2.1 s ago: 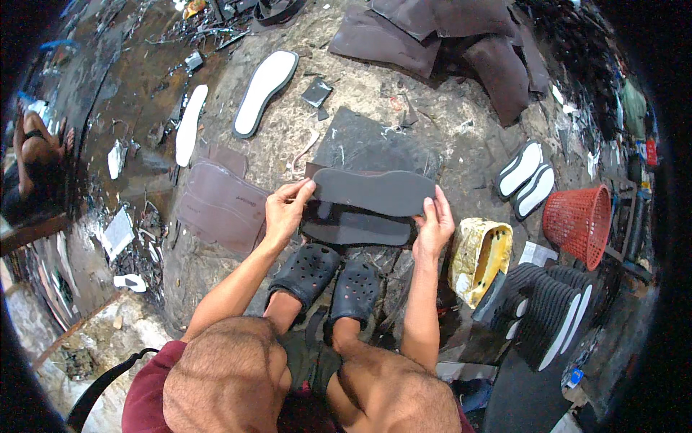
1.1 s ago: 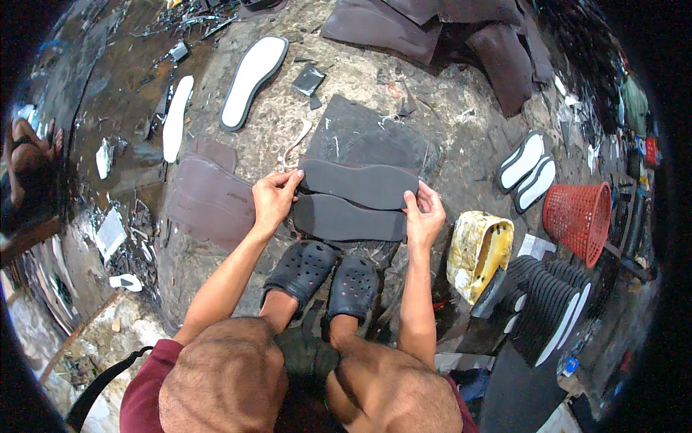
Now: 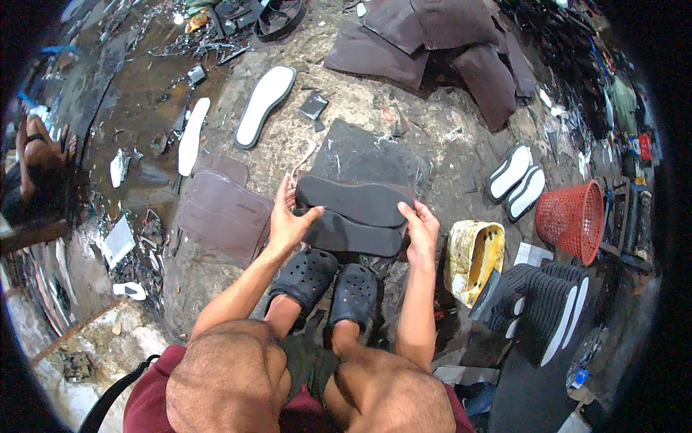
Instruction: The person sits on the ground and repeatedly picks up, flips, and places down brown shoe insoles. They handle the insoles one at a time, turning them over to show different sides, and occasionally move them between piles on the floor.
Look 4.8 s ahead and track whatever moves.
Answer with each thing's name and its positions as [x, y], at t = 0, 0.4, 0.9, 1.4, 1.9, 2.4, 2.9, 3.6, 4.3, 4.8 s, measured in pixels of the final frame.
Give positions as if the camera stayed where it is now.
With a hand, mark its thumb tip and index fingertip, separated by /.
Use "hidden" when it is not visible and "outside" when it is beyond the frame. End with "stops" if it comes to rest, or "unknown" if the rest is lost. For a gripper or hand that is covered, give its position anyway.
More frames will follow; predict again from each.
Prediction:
brown leather sheet: [353, 218] [366, 175] [356, 140] [372, 188] [329, 219] outside [474, 27] stops
brown leather sheet: [223, 213] [223, 213] [223, 213] [223, 213] [223, 213] [238, 194] [263, 212] [371, 195] [382, 197] [381, 195]
dark grey and white sole: [509, 171] [509, 171] [509, 171] [509, 171] [509, 171] [509, 171] [509, 171] [509, 171] [505, 159] [460, 214]
left hand: [320, 210]/[287, 176] [344, 233]/[363, 211] [350, 195]/[343, 177] [328, 264]/[333, 223] [270, 261]/[277, 228] [201, 205]/[189, 196] [260, 231]/[264, 217] [208, 190]/[204, 178] [341, 199]/[328, 165] [344, 203]/[333, 179]
right hand: [402, 205]/[411, 197] [395, 189]/[401, 175] [388, 189]/[394, 163] [456, 200]/[449, 178] [391, 230]/[393, 207] [539, 124]/[528, 105] [282, 213]/[289, 189] [447, 183]/[463, 169] [479, 156]/[505, 168] [445, 213]/[453, 203]

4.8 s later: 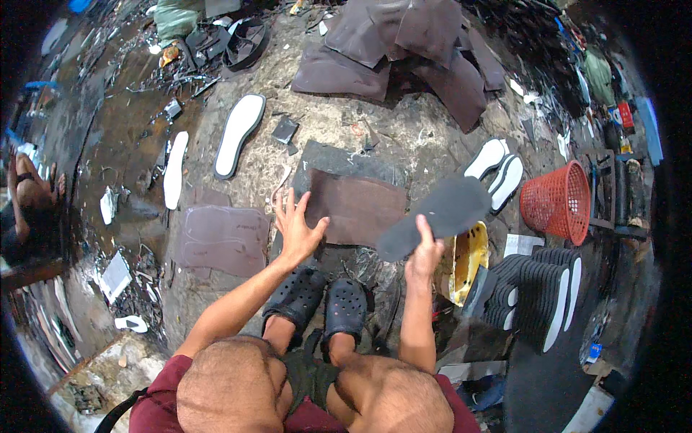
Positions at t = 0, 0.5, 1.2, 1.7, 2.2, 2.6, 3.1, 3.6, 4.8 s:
brown leather sheet: [357, 209] [348, 221] [342, 228] [342, 228] [344, 228] [368, 227] [338, 162] [346, 193] [334, 220]
dark grey and white sole: [435, 218] [441, 226] [345, 213] [345, 210] [350, 210] [378, 235] hidden hidden [334, 242]
left hand: [323, 221]/[310, 199] [310, 223]/[302, 201] [298, 209]/[291, 200] [298, 207]/[291, 197] [308, 207]/[314, 184] [331, 248]/[338, 226] [320, 209]/[321, 211] [311, 239]/[310, 227] [291, 223]/[282, 200]
right hand: [419, 218]/[428, 207] [440, 226]/[449, 218] [390, 222]/[400, 209] [388, 217]/[398, 206] [387, 217]/[401, 210] [359, 229]/[370, 220] [372, 183]/[364, 176] [417, 163]/[417, 152] [463, 162]/[487, 164]

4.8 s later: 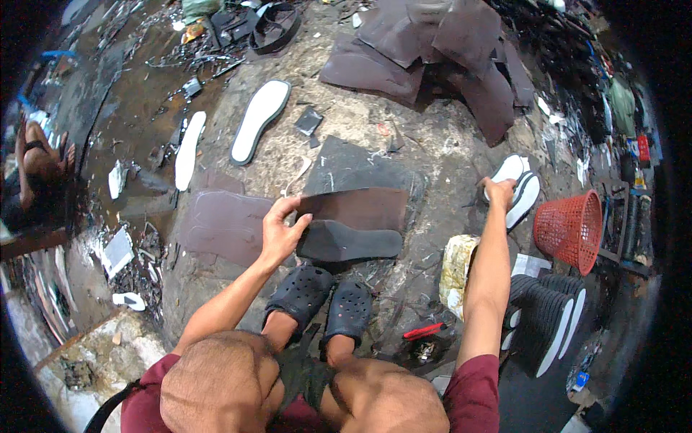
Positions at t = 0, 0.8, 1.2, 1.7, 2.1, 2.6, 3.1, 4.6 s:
brown leather sheet: [351, 220] [359, 222] [358, 224] [358, 224] [358, 224] [358, 224] [358, 224] [355, 235]
dark grey and white sole: [348, 241] [356, 243] [354, 244] [354, 244] [354, 244] [354, 244] [354, 244] [346, 255]
dark grey and white sole: [504, 176] [464, 161] [428, 184] [377, 189] [354, 181] [362, 206] [361, 209] [356, 217]
stacked pair of grey and white soles: [522, 199] [479, 152] [446, 176] [420, 174] [464, 170] [462, 181] stops
left hand: [307, 219]/[300, 193] [320, 207]/[312, 175] [402, 212]/[393, 183] [361, 179]/[387, 191] [333, 220]/[337, 185] [312, 200]/[308, 192] [313, 200]/[308, 190] [302, 203]/[298, 193]
right hand: [485, 176]/[508, 181] [462, 168]/[455, 167] [434, 191]/[406, 190] [409, 201]/[441, 172] [440, 184]/[468, 169] [406, 214]/[420, 199] [405, 217]/[416, 206] [395, 237]/[398, 227]

